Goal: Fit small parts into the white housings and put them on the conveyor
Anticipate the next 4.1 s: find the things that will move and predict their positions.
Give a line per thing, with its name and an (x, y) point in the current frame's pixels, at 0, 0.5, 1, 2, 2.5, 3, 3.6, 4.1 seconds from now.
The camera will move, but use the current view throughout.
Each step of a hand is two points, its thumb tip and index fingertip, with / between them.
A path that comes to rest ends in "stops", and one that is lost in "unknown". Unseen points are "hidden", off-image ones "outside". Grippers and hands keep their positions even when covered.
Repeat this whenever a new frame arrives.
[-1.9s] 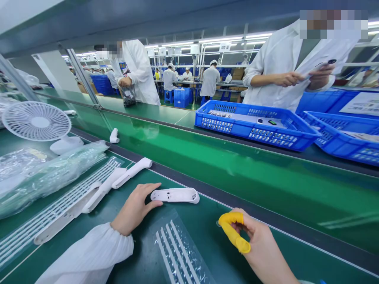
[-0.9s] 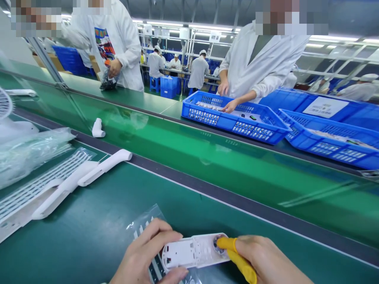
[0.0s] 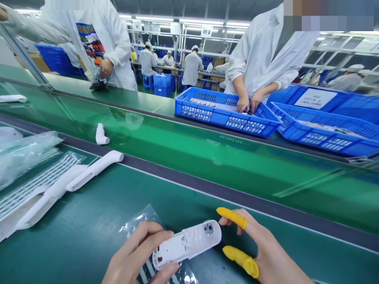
white plastic housing: (187, 245) (197, 196) (340, 201) stops
white plastic housing: (101, 135) (101, 135) (101, 135) (101, 135) (101, 135) (101, 135) (101, 135) (184, 169)
clear plastic sheet of small round parts: (151, 245) (151, 245) (164, 266) outside outside (227, 280) outside outside
left hand: (173, 259)/(175, 236) (164, 238)/(164, 212) (161, 237)/(171, 245) (172, 265)/(175, 254) (179, 265)/(167, 251) (176, 268)/(170, 253) (157, 188)/(164, 180) (182, 164)/(180, 168)
right hand: (235, 216)/(221, 218) (216, 202)/(213, 186) (223, 167)/(226, 152) outside/(183, 281) (187, 266)/(191, 283) unknown

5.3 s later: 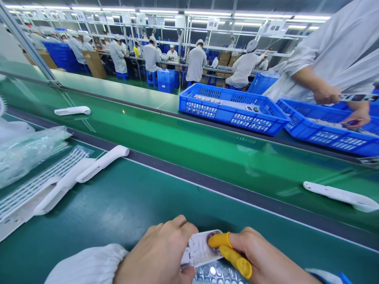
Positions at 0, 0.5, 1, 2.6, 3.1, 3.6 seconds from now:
white plastic housing: (198, 249) (202, 249) (201, 245) (206, 246) (229, 161) (322, 185)
left hand: (185, 265)/(200, 247) (185, 267)/(197, 250) (183, 262)/(192, 248) (180, 273)/(193, 230) unknown
right hand: (235, 256)/(224, 267) (252, 237)/(249, 251) (247, 240)/(227, 232) (229, 240)/(214, 213) (240, 168)/(239, 160) (247, 193)/(244, 171)

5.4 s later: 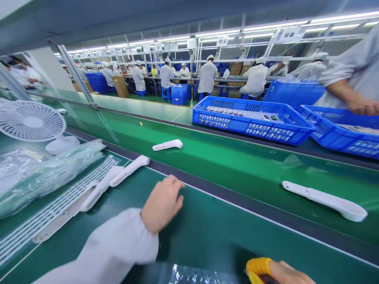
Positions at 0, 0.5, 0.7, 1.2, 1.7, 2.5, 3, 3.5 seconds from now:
white plastic housing: (168, 145) (178, 154) (186, 154) (223, 224) (224, 243) (225, 246) (223, 242) (229, 198)
left hand: (179, 196)/(185, 187) (171, 155)/(169, 151) (178, 156)/(176, 154) (204, 218)/(205, 217) (212, 241)/(209, 238) (211, 242)/(206, 241) (207, 239)/(202, 238) (194, 231)/(192, 224)

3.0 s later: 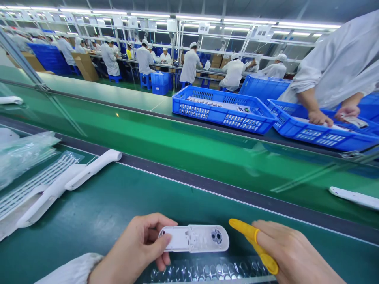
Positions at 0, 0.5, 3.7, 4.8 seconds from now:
white plastic housing: (194, 238) (205, 188) (334, 199) (334, 199)
white plastic housing: (94, 168) (94, 168) (151, 198) (192, 254)
left hand: (181, 234)/(178, 231) (169, 227)/(168, 219) (136, 211)/(149, 198) (173, 265)/(188, 245)
right hand: (263, 238)/(255, 253) (225, 197)/(218, 176) (226, 232)/(215, 238) (225, 254)/(223, 261)

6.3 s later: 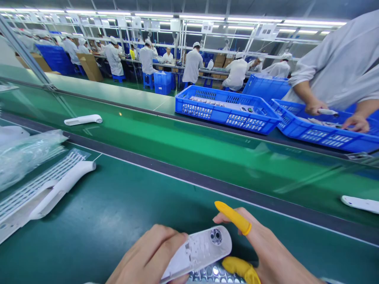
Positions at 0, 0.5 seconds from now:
white plastic housing: (195, 239) (194, 228)
right hand: (233, 267)/(218, 217) (227, 230)/(215, 203)

